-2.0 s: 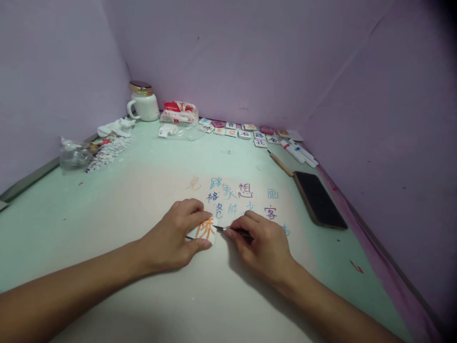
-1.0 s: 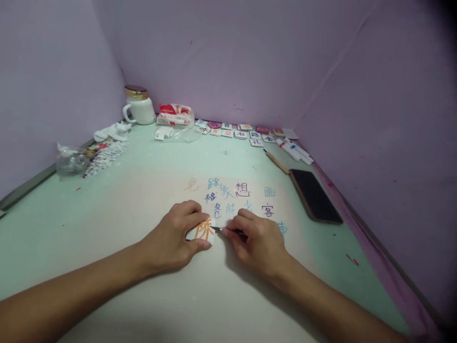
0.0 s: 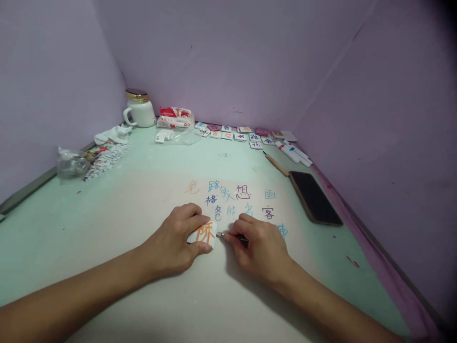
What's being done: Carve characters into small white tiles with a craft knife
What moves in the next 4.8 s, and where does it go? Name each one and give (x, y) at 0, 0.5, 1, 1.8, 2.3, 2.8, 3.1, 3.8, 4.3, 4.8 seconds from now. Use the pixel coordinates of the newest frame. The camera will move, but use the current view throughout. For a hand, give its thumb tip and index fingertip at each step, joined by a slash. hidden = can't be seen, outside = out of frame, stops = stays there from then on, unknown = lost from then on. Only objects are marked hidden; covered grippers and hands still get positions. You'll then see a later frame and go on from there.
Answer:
silver craft knife: (248, 241) (248, 242) (248, 242) (250, 245) (250, 247) (251, 251) (250, 250) (251, 230) (253, 236) (252, 237)
left hand: (207, 242)/(212, 227) (208, 242)/(212, 226) (208, 242)/(212, 227) (208, 241)/(211, 225) (208, 241)/(211, 224) (207, 241)/(210, 223) (206, 242)/(209, 227) (200, 236)/(216, 218) (209, 241)/(219, 219) (208, 241)/(220, 221)
right hand: (231, 236)/(231, 241) (230, 235)/(231, 242) (232, 236)/(235, 243) (231, 238)/(233, 245) (231, 242)/(232, 248) (232, 243)/(233, 250) (230, 241)/(232, 249) (237, 228)/(237, 231) (238, 233)/(237, 236) (235, 234)/(235, 239)

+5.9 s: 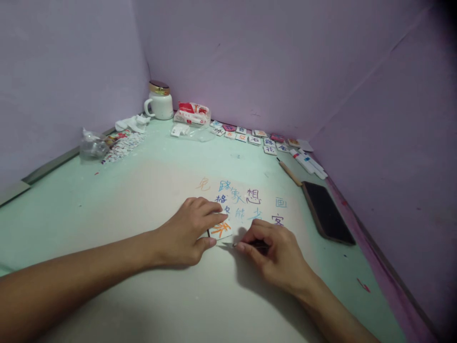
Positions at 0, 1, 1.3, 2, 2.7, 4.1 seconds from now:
silver craft knife: (257, 247) (261, 248) (258, 247) (257, 247) (260, 246) (278, 232)
right hand: (239, 243)/(243, 250) (248, 239)/(247, 245) (246, 237)/(244, 244) (242, 236)/(245, 246) (242, 239)/(244, 247) (272, 226)/(267, 208)

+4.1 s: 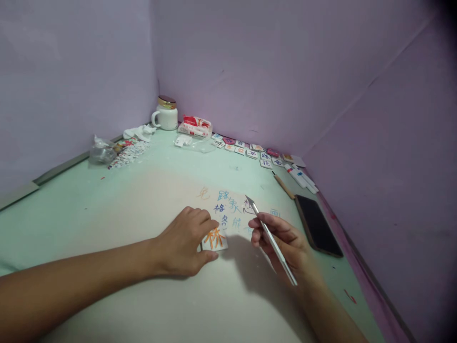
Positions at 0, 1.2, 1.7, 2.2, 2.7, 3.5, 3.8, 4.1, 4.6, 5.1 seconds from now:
silver craft knife: (271, 239) (267, 232) (271, 231) (276, 226) (269, 230) (266, 229) (266, 235) (266, 238) (264, 244) (261, 254)
left hand: (214, 253)/(219, 231) (214, 256)/(219, 234) (213, 256)/(219, 234) (213, 254)/(220, 233) (212, 255)/(218, 233) (212, 253)/(218, 233) (211, 260)/(217, 240) stops
right hand: (267, 234)/(262, 217) (255, 227)/(247, 235) (257, 227)/(250, 237) (263, 221)/(254, 231) (255, 227)/(248, 238) (250, 228)/(245, 237) (249, 234)/(243, 244) (248, 236)/(238, 240) (241, 245)/(234, 247) (237, 254)/(228, 255)

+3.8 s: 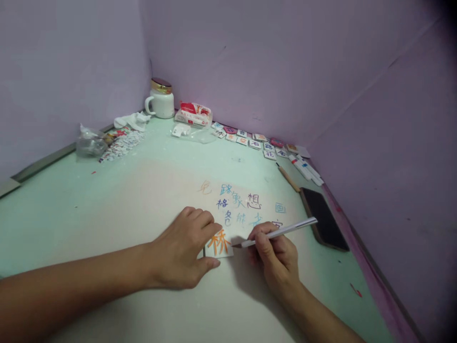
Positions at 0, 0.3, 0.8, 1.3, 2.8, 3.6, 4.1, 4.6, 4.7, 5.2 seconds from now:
silver craft knife: (275, 233) (275, 237) (273, 244) (270, 255) (284, 237) (263, 238) (259, 239) (262, 247) stops
left hand: (215, 259)/(220, 238) (216, 262)/(221, 238) (215, 260)/(221, 238) (216, 261)/(221, 240) (225, 265)/(227, 227) (218, 259)/(219, 237) stops
right hand: (257, 233)/(250, 243) (255, 235)/(244, 238) (248, 245)/(240, 247) (243, 255)/(235, 256) (269, 234)/(256, 236) (238, 236)/(231, 238) (235, 237)/(230, 242) (236, 242)/(233, 250) (237, 240)/(233, 248) (235, 241)/(230, 246)

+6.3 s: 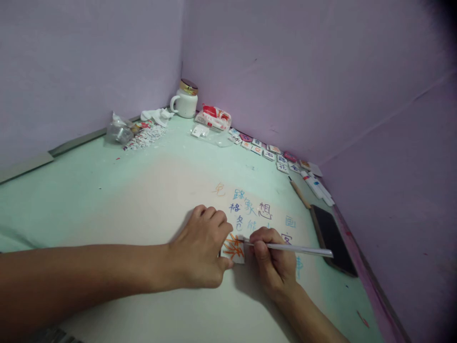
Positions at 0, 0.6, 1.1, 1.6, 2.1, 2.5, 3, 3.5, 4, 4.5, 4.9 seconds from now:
silver craft knife: (284, 248) (278, 247) (275, 247) (275, 238) (286, 234) (290, 230) (297, 232) (292, 236) (283, 232) (277, 235) (275, 237)
left hand: (231, 262)/(232, 240) (232, 261)/(231, 240) (230, 260)/(231, 239) (230, 261)/(229, 240) (237, 266)/(227, 237) (241, 260)/(236, 224) (223, 250)/(240, 232) (240, 272)/(238, 229) (230, 261)/(240, 235) (232, 261)/(238, 237) (231, 258)/(237, 240)
right hand: (257, 243)/(253, 249) (252, 240)/(248, 249) (251, 239)/(248, 250) (252, 232)/(249, 248) (266, 227)/(260, 238) (274, 220)/(267, 231) (281, 226)/(270, 235) (272, 230)/(263, 235) (261, 228)/(256, 239) (254, 233)/(251, 241) (252, 233)/(252, 246)

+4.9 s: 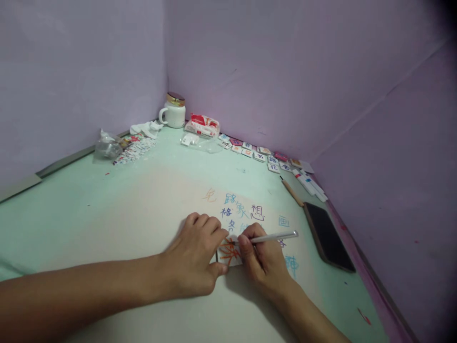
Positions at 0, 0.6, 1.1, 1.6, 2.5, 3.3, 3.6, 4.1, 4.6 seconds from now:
white tile with orange character: (229, 252) (228, 254) (229, 255) (224, 246) stops
silver craft knife: (263, 239) (260, 227) (272, 223) (289, 249) (268, 275) (264, 279) (263, 274) (265, 262) (264, 259)
left hand: (223, 265)/(228, 245) (224, 267)/(228, 243) (230, 276)/(228, 231) (219, 261)/(222, 239) (222, 262)/(223, 236) (224, 261)/(222, 238) (221, 261)/(220, 241) stops
right hand: (241, 237)/(242, 250) (244, 223)/(246, 239) (259, 217)/(256, 228) (257, 238)/(251, 232) (238, 261)/(231, 262) (234, 264)/(227, 261) (233, 261)/(226, 260) (239, 252)/(233, 257) (240, 251)/(234, 261)

